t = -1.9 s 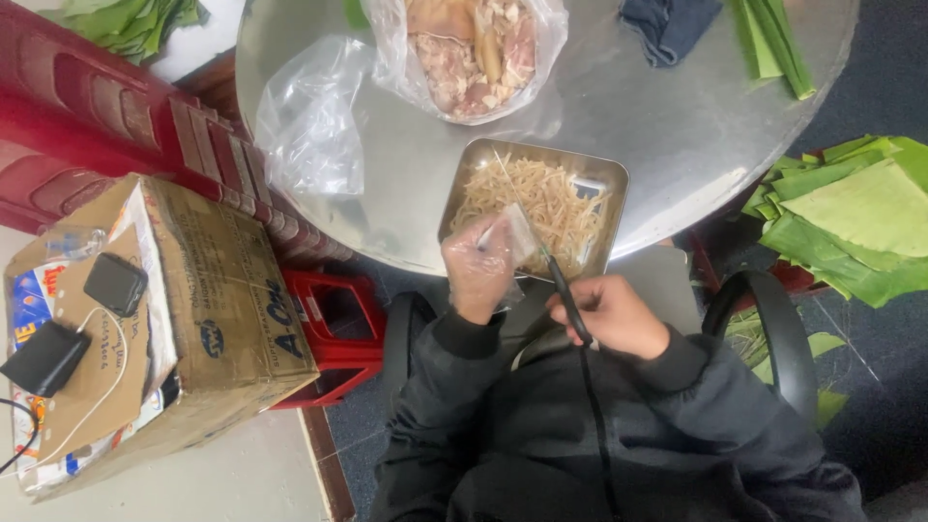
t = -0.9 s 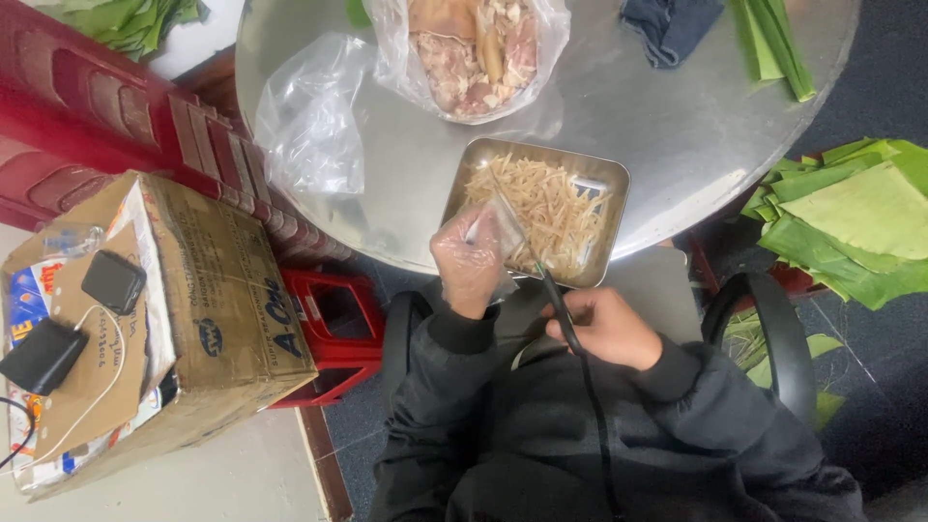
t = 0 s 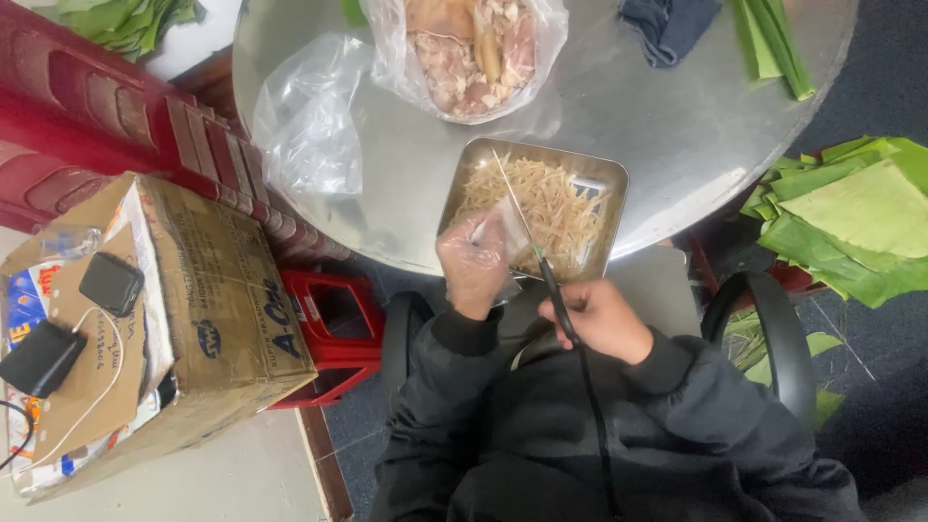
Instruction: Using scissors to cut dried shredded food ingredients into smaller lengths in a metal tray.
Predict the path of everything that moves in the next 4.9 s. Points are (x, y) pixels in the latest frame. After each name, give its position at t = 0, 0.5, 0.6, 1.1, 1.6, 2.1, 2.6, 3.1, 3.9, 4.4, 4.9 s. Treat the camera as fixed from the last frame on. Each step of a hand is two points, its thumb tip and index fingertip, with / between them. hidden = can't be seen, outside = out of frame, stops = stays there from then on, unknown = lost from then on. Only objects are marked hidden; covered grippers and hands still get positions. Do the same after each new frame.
black-handled scissors: (545, 268) (545, 281) (546, 281) (543, 280) (577, 266) (614, 268) (634, 272) (596, 280) (594, 302) stops
pale piece of pork skin: (510, 226) (504, 227) (505, 227) (504, 227) (566, 201) (580, 176) (606, 189) (442, 210) (569, 235) stops
metal tray of shredded food: (534, 210) (534, 210) (534, 210) (534, 210) (534, 210) (534, 210) (534, 210) (514, 210) (574, 192) stops
left hand: (496, 214)/(501, 215) (494, 212)/(502, 220) (493, 213)/(500, 220) (495, 207)/(503, 211) (566, 186)/(566, 181) (578, 164)/(583, 158) (595, 174)/(596, 171) (428, 204)/(432, 215) (556, 223)/(554, 222) (565, 235)/(556, 233) (564, 232)/(557, 229)
right hand: (536, 310)/(545, 322) (543, 332)/(539, 323) (544, 332)/(541, 325) (543, 332)/(539, 323) (560, 316)/(552, 289) (597, 310)/(589, 292) (621, 316)/(613, 299) (591, 321)/(577, 297) (589, 344)/(581, 335) stops

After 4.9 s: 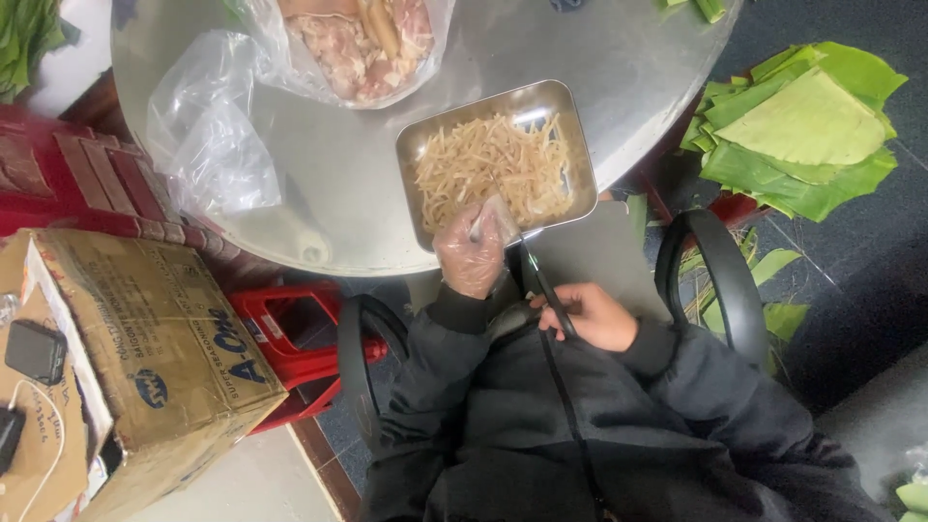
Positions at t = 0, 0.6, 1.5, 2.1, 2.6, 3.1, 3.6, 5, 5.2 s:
pale piece of pork skin: (502, 218) (497, 217) (493, 213) (494, 218) (501, 219) (483, 213) (488, 217) stops
left hand: (493, 209)/(486, 207) (485, 201)/(486, 198) (482, 202)/(482, 201) (487, 201)/(487, 197) (496, 203)/(495, 200) (469, 202)/(474, 203) (478, 209)/(484, 219) stops
right hand: (537, 316)/(533, 312) (533, 311)/(544, 328) (541, 310)/(544, 324) (534, 312)/(546, 329) (527, 301)/(538, 318) (532, 318)/(536, 329) stops

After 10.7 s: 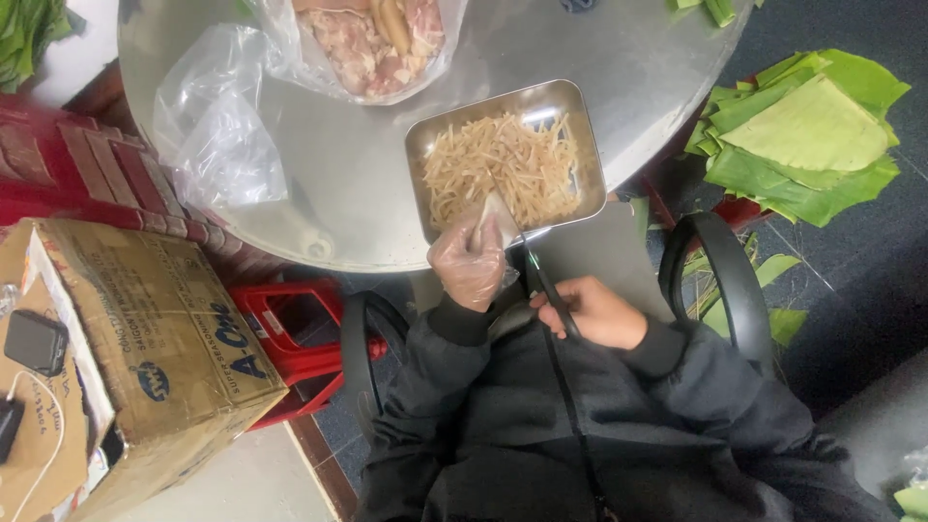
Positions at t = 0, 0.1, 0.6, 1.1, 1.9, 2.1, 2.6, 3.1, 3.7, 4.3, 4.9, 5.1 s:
left hand: (494, 212)/(491, 216) (493, 213)/(492, 217) (491, 217)/(491, 224) (477, 214)/(488, 239) (496, 219)/(502, 230) (485, 212)/(492, 220) (484, 215)/(487, 209) (484, 214)/(490, 219) (495, 223)/(499, 236) (484, 216)/(490, 234) stops
right hand: (533, 314)/(540, 320) (533, 313)/(539, 321) (530, 313)/(541, 324) (527, 307)/(551, 331) (525, 289)/(540, 308) (527, 290)/(542, 310) (528, 312)/(542, 323) (525, 312)/(546, 330) (527, 297)/(547, 318) (531, 320)/(541, 328) (527, 315)/(547, 331) (528, 312)/(553, 332)

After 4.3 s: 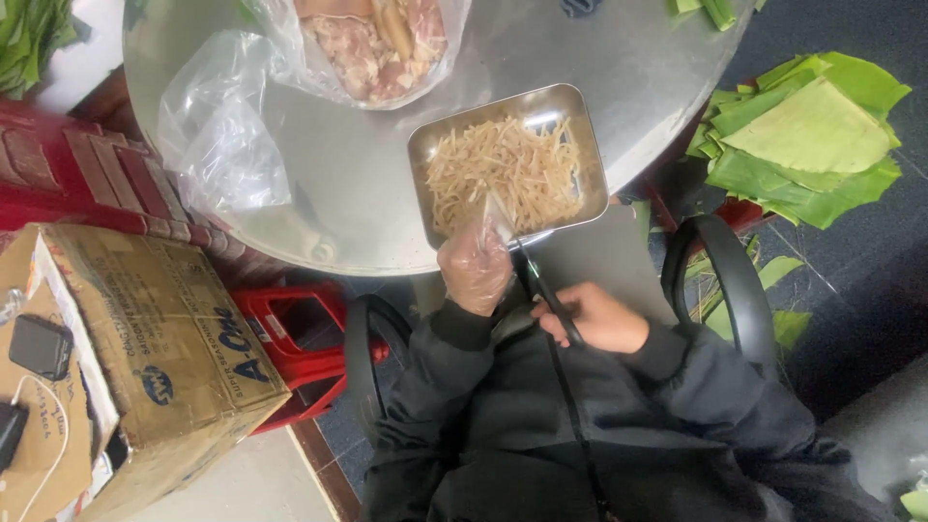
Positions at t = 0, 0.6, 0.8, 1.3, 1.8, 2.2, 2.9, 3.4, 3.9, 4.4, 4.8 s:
black-handled scissors: (535, 273) (535, 268) (535, 267) (532, 256) (532, 270) (533, 267) (536, 260) (531, 263) (529, 262) (525, 263) (523, 257)
left hand: (487, 218)/(493, 236) (490, 217)/(498, 233) (487, 219)/(493, 233) (489, 220)/(496, 230) (481, 219)/(489, 229) (485, 216)/(493, 234) (476, 202)/(482, 231) (491, 214)/(499, 213) (484, 221)/(484, 206) (479, 215)/(490, 233) (477, 221)/(484, 247)
right hand: (534, 321)/(544, 329) (529, 317)/(550, 333) (531, 313)/(556, 333) (526, 301)/(545, 321) (528, 318)/(545, 333) (528, 315)/(555, 335) (534, 311)/(552, 326) (527, 313)/(544, 326) (525, 309)/(539, 317) (518, 310)/(532, 315) (529, 311)/(532, 322)

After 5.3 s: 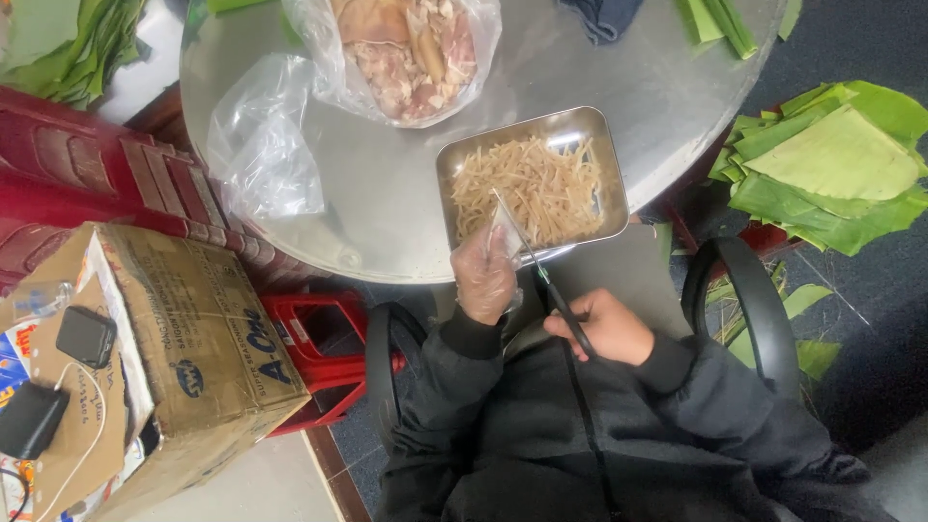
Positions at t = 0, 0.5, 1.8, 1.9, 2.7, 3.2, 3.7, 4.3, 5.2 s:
left hand: (497, 223)/(510, 244) (511, 233)/(516, 236) (502, 224)/(511, 242) (518, 227)/(523, 243) (500, 221)/(498, 209) (496, 219)/(500, 214) (484, 222)/(487, 203) (489, 225)/(496, 217) (494, 240)/(506, 235)
right hand: (540, 325)/(566, 347) (535, 315)/(556, 335) (537, 324)/(565, 344) (536, 316)/(560, 335) (534, 332)/(549, 336) (537, 324)/(558, 336) (535, 318)/(561, 337) (528, 321)/(546, 330) (528, 313)/(550, 329)

